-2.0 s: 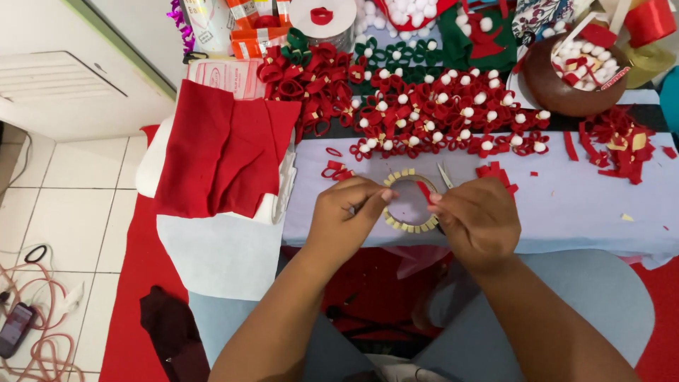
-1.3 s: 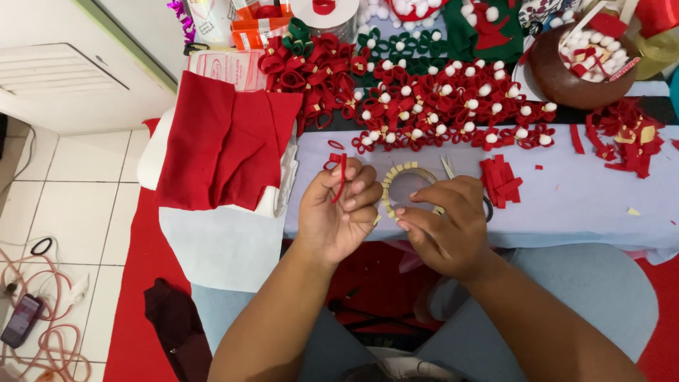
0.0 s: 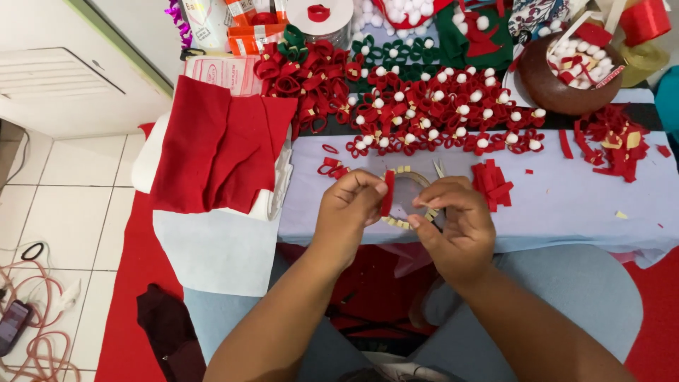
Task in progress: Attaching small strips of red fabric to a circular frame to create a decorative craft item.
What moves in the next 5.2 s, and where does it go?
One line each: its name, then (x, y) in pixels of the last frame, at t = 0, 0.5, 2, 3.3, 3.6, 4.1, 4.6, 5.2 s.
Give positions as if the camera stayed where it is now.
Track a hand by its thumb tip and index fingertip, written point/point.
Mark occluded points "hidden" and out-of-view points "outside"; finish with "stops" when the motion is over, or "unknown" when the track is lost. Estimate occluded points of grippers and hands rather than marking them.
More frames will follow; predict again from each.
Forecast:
small red felt strip: (387, 193) (410, 210) (406, 188) stops
small yellow tape piece: (417, 203) (455, 177) (450, 141) (441, 145) (434, 147) (431, 154) stops
left hand: (382, 188)/(382, 192) (410, 202)/(414, 194) (408, 200)/(395, 165) (392, 190)/(386, 153) (410, 200)/(388, 157) (411, 198)/(388, 159) (404, 193)/(380, 157) (406, 197)/(387, 162)
right hand: (413, 214)/(430, 207) (415, 208)/(457, 183) (426, 204)/(451, 150) (419, 191)/(444, 148) (417, 196)/(437, 156) (410, 202)/(434, 158) (406, 200)/(433, 157) (409, 198)/(433, 164)

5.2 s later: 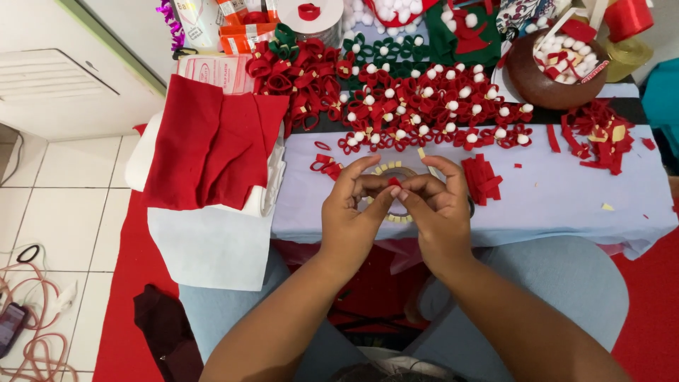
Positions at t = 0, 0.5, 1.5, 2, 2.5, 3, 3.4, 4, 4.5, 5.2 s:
small red felt strip: (395, 183) (395, 197) (390, 189) (382, 198) (381, 195) (383, 194) (384, 194) (386, 192) (394, 187) (396, 187)
left hand: (396, 191)/(377, 157) (395, 199)/(389, 158) (389, 193)/(374, 155) (387, 199)/(374, 165) (386, 196)/(379, 170) (384, 194)/(379, 172) (386, 194)/(380, 174) (389, 194)/(382, 175) (388, 189)/(384, 178) (387, 190)/(380, 172)
right hand: (400, 193)/(422, 158) (410, 187)/(433, 148) (407, 188)/(423, 170) (396, 198)/(401, 197) (398, 194)/(404, 195) (398, 192)/(404, 194) (398, 188)/(403, 192) (397, 187)/(407, 183) stops

